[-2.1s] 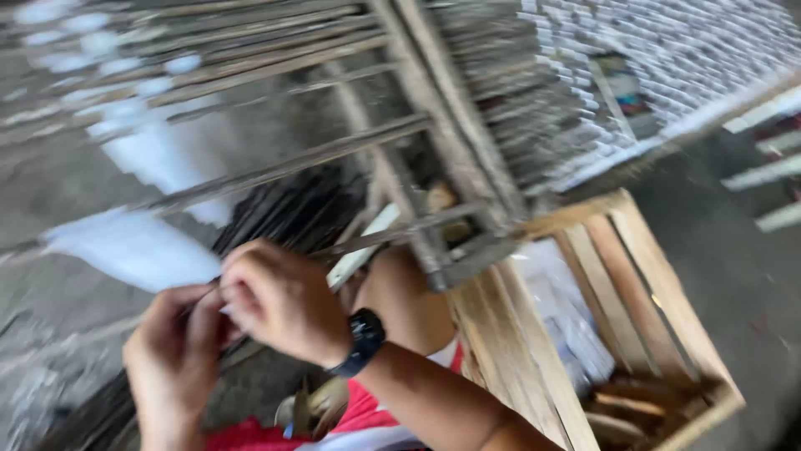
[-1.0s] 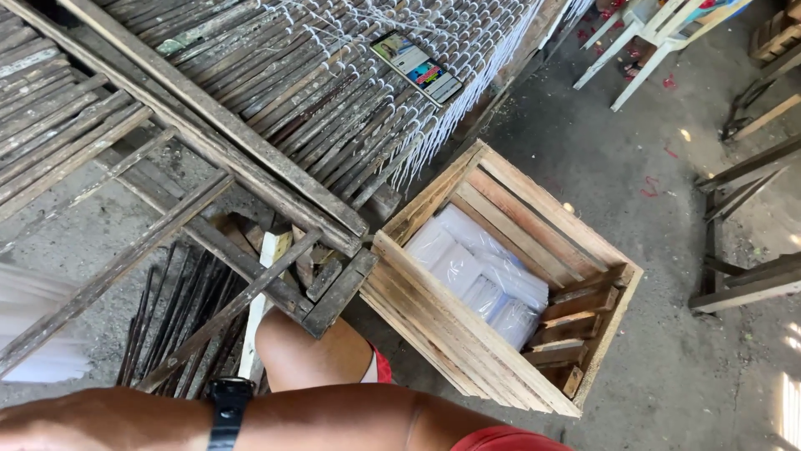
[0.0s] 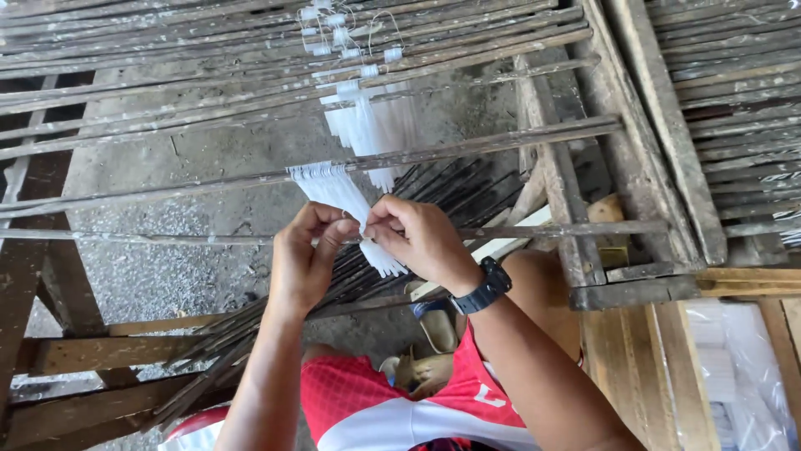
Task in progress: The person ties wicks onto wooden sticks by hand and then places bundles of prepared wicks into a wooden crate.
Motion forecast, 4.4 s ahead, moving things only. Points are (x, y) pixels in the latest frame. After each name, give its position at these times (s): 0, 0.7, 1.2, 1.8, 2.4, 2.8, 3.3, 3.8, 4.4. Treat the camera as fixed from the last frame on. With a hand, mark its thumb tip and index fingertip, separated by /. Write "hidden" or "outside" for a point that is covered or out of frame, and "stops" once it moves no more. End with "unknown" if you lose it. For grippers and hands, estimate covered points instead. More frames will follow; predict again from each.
wooden stick with white candles: (365, 236) (365, 237) (365, 237) (358, 243) (262, 140) (321, 102) (367, 72) (336, 137) (349, 109)
wooden stick with white candles: (319, 173) (319, 173) (319, 173) (319, 173) (319, 173) (315, 190) (300, 215) (295, 216) (302, 214)
wooden stick with white candles: (304, 170) (304, 170) (304, 170) (304, 170) (304, 170) (302, 187) (298, 207) (302, 206) (302, 201)
short piece of white string: (357, 227) (363, 237) (362, 238) (359, 243) hidden hidden hidden (320, 120) hidden
left hand: (346, 219)/(347, 225) (348, 218)/(349, 228) (346, 228)/(349, 238) (324, 241)/(315, 234) (173, 165)/(136, 143) unknown
right hand: (368, 232)/(366, 226) (363, 242)/(365, 236) (366, 223)/(375, 232) (373, 238)/(375, 234) (452, 243)/(446, 234) (420, 183)/(429, 163) (429, 197)/(444, 184) (432, 198)/(446, 162) (426, 199)/(437, 175)

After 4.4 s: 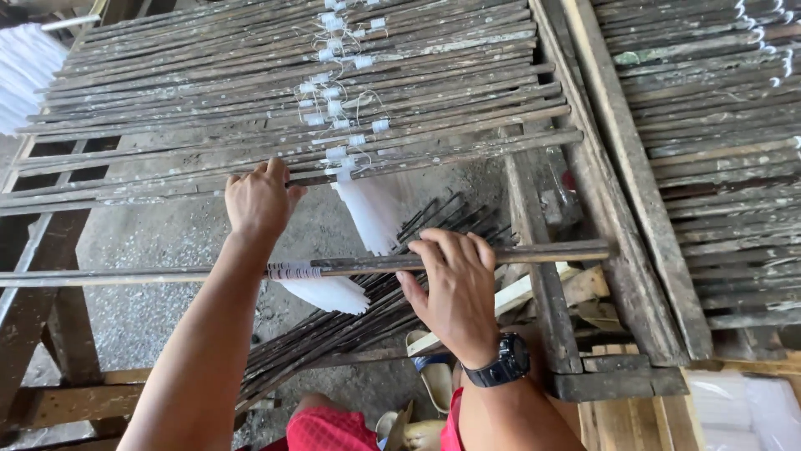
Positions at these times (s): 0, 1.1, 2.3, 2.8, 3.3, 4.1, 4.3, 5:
wooden stick with white candles: (294, 272) (309, 281) (388, 286) (390, 289) (393, 288) stops
left hand: (299, 193)/(284, 181) (255, 320)/(246, 317) (237, 321)/(221, 315) (231, 324)/(215, 321) (238, 321)/(222, 316) (242, 317)/(235, 308) (251, 317)/(242, 306) unknown
right hand: (400, 273)/(412, 248) (390, 283)/(419, 271) (368, 306)/(381, 295) (365, 318)/(388, 295) (376, 308)/(391, 290) (505, 342)/(498, 306) (800, 151)/(797, 130) outside

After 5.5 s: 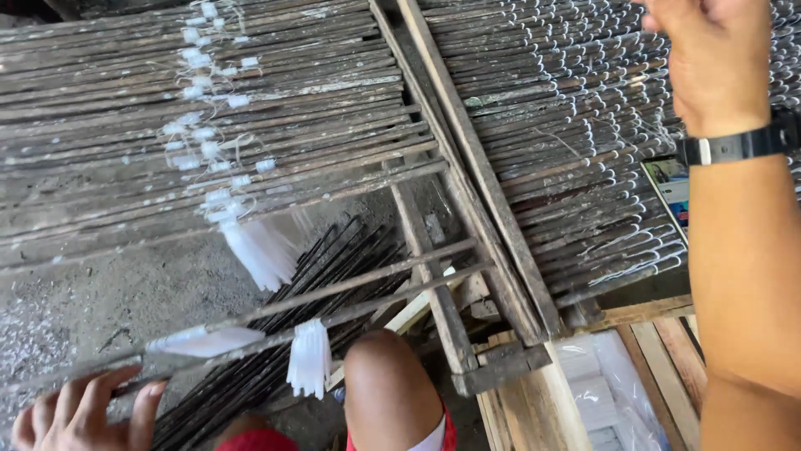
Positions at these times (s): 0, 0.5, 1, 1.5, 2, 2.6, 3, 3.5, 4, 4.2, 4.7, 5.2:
wooden stick with white candles: (308, 327) (200, 410) (256, 369) (295, 336) (253, 354) (250, 359) (261, 351) (265, 355) (258, 363) (260, 362) (262, 357) (272, 345)
short piece of white string: hidden (219, 433) (221, 433) (242, 343) (207, 357) (206, 332) (221, 321) (234, 358) (247, 367) (251, 364) (260, 356) (269, 347)
left hand: (159, 382)/(131, 371) outside outside (165, 346)/(164, 355) (166, 344)/(166, 357) (171, 354)/(166, 362) (178, 353)/(173, 360) (179, 372)/(177, 378) (203, 391)/(214, 383) (206, 390)/(215, 381) (238, 368)/(239, 367) (281, 354)/(267, 348)
right hand: outside/(665, 11) outside (272, 389)/(276, 387) (306, 326)/(310, 323) (239, 363)/(281, 343) (243, 352)/(281, 343) (277, 333)/(285, 337) (282, 339)/(289, 344) (278, 351)/(285, 349) (278, 351)/(283, 350) (276, 350)/(279, 348) (299, 349)/(273, 351)

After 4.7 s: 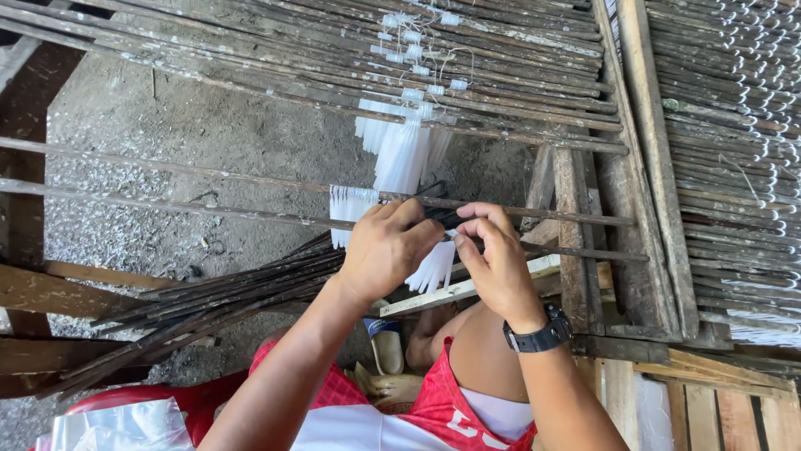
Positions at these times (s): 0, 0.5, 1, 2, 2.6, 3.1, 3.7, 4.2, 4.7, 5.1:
wooden stick with white candles: (448, 236) (451, 232) (455, 235) (479, 244) (468, 243) (465, 239) (465, 239) (470, 237) (479, 237) (478, 236)
short piece of white string: (451, 233) (451, 232) (459, 232) (494, 225) (486, 209) (480, 208) (495, 215) (498, 216) (505, 221) (514, 222)
left hand: (443, 231)/(431, 234) (456, 242)/(443, 233) (457, 240)/(447, 235) (483, 225)/(476, 225) (483, 222)/(481, 223) (481, 220)/(472, 196) (478, 229)/(475, 228) (487, 224)/(483, 216) (502, 225)/(499, 215) (508, 226)/(505, 223)
right hand: (460, 235)/(458, 236) (481, 243)/(458, 235) (477, 225)/(471, 231) (511, 226)/(512, 232) (469, 234)/(464, 233) (476, 220)/(471, 220) (501, 206)/(490, 201) (506, 210)/(496, 203) (516, 210)/(510, 203) (527, 214)/(521, 211)

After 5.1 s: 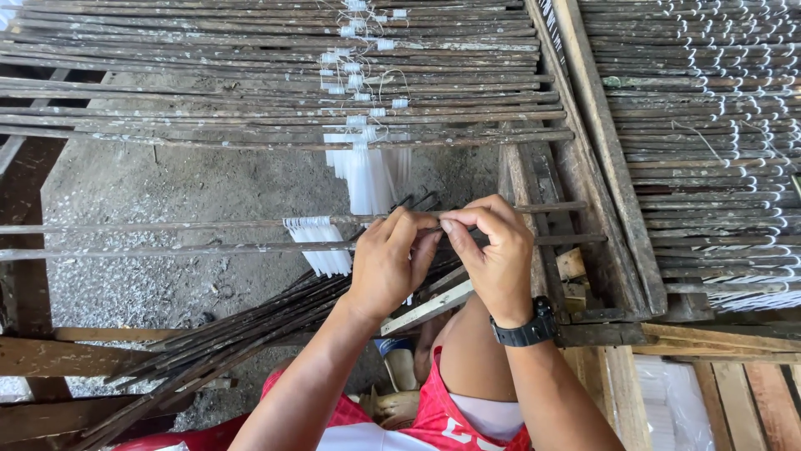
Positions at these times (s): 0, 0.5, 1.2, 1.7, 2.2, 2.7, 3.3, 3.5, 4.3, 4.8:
wooden stick with white candles: (408, 244) (409, 245) (393, 253) (403, 256) (407, 257) (408, 256) (406, 253) (407, 253) stops
short piece of white string: (441, 225) (441, 241) (406, 290) (410, 263) (418, 261) (421, 259) (416, 254) (415, 248) (419, 258) (423, 258)
left hand: (438, 230)/(434, 228) (436, 244)/(432, 244) (408, 300)/(403, 303) (402, 261)/(404, 267) (417, 259)/(404, 247) (416, 255)/(412, 253) (407, 254)/(412, 262) (407, 252)/(412, 260) (414, 254)/(416, 259) (412, 263)/(420, 253)
right hand: (448, 217)/(443, 214) (449, 236)/(450, 239) (412, 277)/(407, 282) (421, 268)/(420, 271) (424, 270)/(428, 274) (427, 258)/(429, 263) (421, 246)/(422, 247) (417, 252)/(426, 251) (419, 257)/(425, 258) (432, 252)/(434, 258)

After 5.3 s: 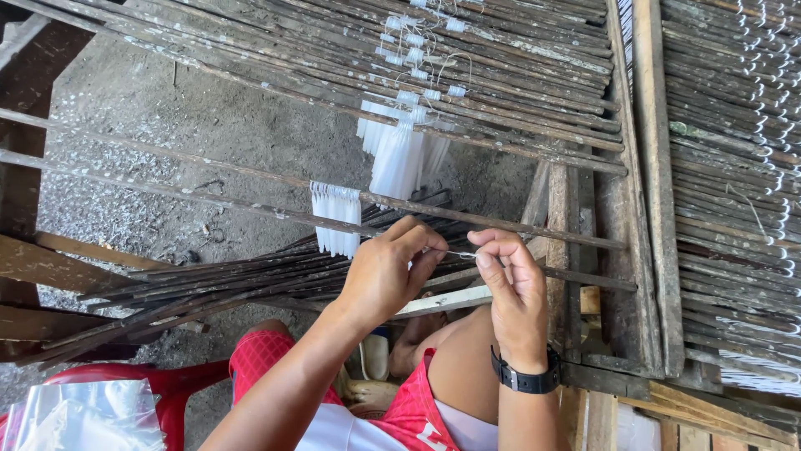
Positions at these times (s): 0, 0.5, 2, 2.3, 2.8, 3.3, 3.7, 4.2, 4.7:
wooden stick with white candles: (436, 249) (424, 245) (453, 222) outside (433, 125) (451, 162) (449, 162) (450, 160) (462, 157)
short piece of white string: (461, 254) (461, 253) (470, 254) (583, 26) (497, 134) (468, 170) (465, 170) (466, 164) (473, 167)
short piece of white string: (750, 204) (750, 204) (750, 204) (750, 204) (750, 204) (750, 204) (750, 204) (752, 201) outside
left hand: (438, 251)/(440, 248) (446, 250)/(440, 246) (386, 208)/(373, 195) outside (354, 110)/(352, 102) (398, 160)/(396, 144) (399, 159)/(395, 144) (402, 157)/(397, 143) (402, 133)/(392, 112)
right hand: (485, 252)/(480, 262) (492, 253)/(484, 262) (523, 334)/(511, 325) (478, 246)/(491, 220) (472, 250)/(487, 217) (487, 329)/(491, 276) outside (754, 205)/(747, 208) outside

